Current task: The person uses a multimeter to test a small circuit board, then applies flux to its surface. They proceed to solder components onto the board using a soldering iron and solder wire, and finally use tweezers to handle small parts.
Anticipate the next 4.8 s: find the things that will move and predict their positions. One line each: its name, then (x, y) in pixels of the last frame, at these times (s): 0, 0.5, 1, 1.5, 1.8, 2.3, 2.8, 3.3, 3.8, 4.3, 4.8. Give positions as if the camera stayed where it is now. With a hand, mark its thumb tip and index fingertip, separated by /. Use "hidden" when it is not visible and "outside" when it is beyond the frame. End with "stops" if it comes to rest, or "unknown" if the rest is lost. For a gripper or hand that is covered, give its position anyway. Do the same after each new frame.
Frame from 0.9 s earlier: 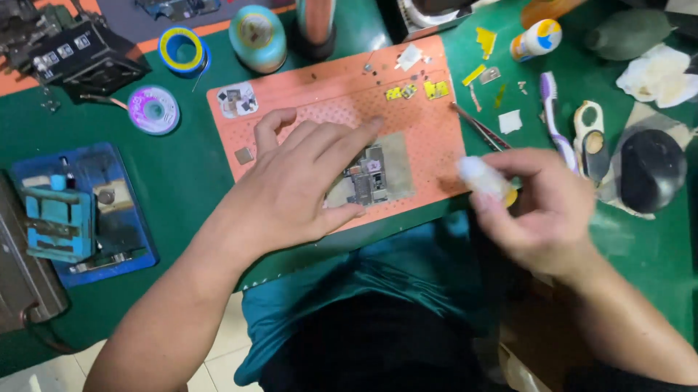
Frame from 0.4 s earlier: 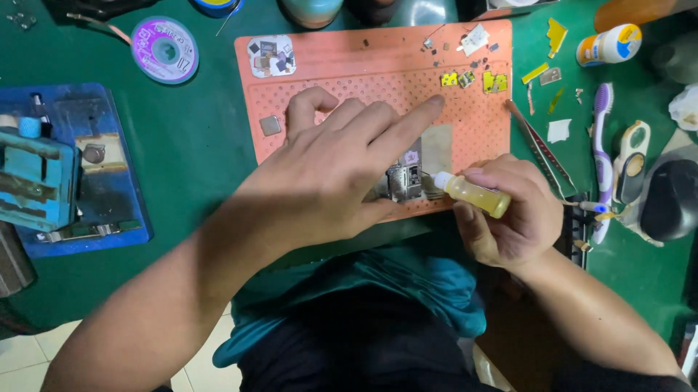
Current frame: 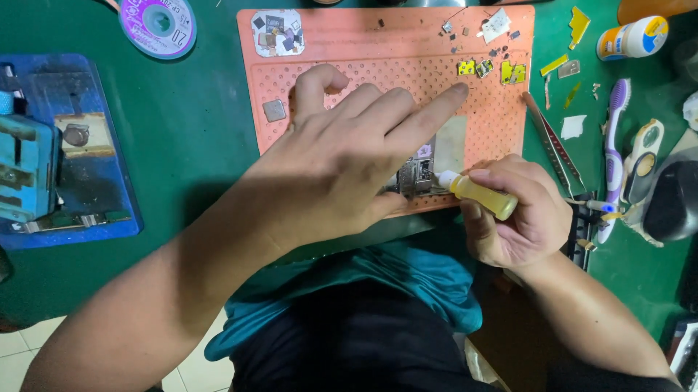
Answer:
small yellow flux bottle with white tip: (480, 194) (479, 193) (484, 193) (482, 193) (488, 188) (483, 187) outside (646, 99) (664, 84) stops
metal tweezers: (554, 144) (554, 144) (554, 144) (554, 144) (554, 144) (554, 144) (554, 144) (554, 144) (560, 147) outside (647, 124)
purple and white toothbrush: (614, 159) (614, 159) (614, 159) (614, 159) (614, 159) (614, 159) (614, 159) (614, 159) (614, 159) (695, 194) (645, 186)
left hand: (429, 210)/(457, 93) (432, 202)/(455, 98) (424, 209)/(457, 98) (447, 204)/(459, 96) (453, 209)/(459, 94) (448, 210)/(462, 94) (401, 168)/(433, 67) (371, 139)/(422, 75) (379, 144)/(427, 76) (378, 140)/(429, 65) (370, 130)/(427, 49)
right hand: (472, 203)/(478, 175) (472, 198)/(476, 176) (475, 199)/(481, 176) (473, 198)/(481, 173) (478, 194)/(487, 171) (473, 193)/(484, 168) outside (625, 103)/(655, 92) (564, 173)/(582, 151) outside (635, 159)/(643, 164)

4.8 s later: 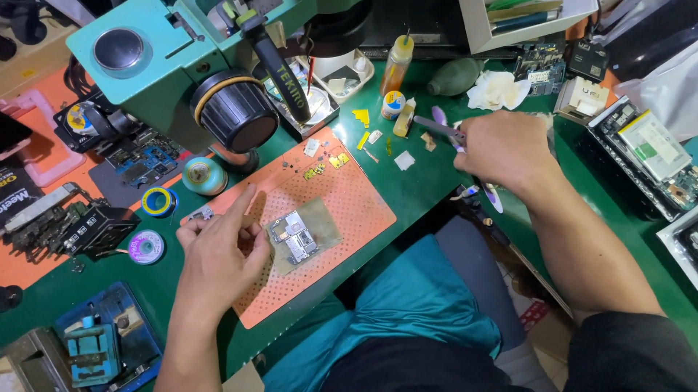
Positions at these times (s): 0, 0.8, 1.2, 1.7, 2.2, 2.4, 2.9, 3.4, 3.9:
small yellow flux bottle with white tip: (405, 119) (402, 121) (423, 120) (415, 123) (407, 127) (409, 126) (411, 126) stops
metal tweezers: (445, 132) (412, 98) (433, 103) (426, 109) (417, 115) (418, 112) (423, 115) (471, 92) (493, 84)
purple and white toothbrush: (471, 166) (480, 182) stops
left hand: (260, 237)/(256, 189) (258, 239)/(254, 193) (258, 242)/(254, 193) (259, 240)/(256, 193) (262, 238)/(255, 194) (290, 229)/(285, 198) (399, 172)/(397, 154) (382, 154)/(383, 150) (385, 274)/(348, 288)
right hand: (458, 152)/(475, 149) (390, 121)/(424, 138) (417, 131)/(438, 133) (416, 134)/(430, 128) (409, 140)/(419, 132) (410, 138)/(419, 128) (414, 138)/(422, 124) (455, 113)/(460, 110) (466, 93)/(476, 108)

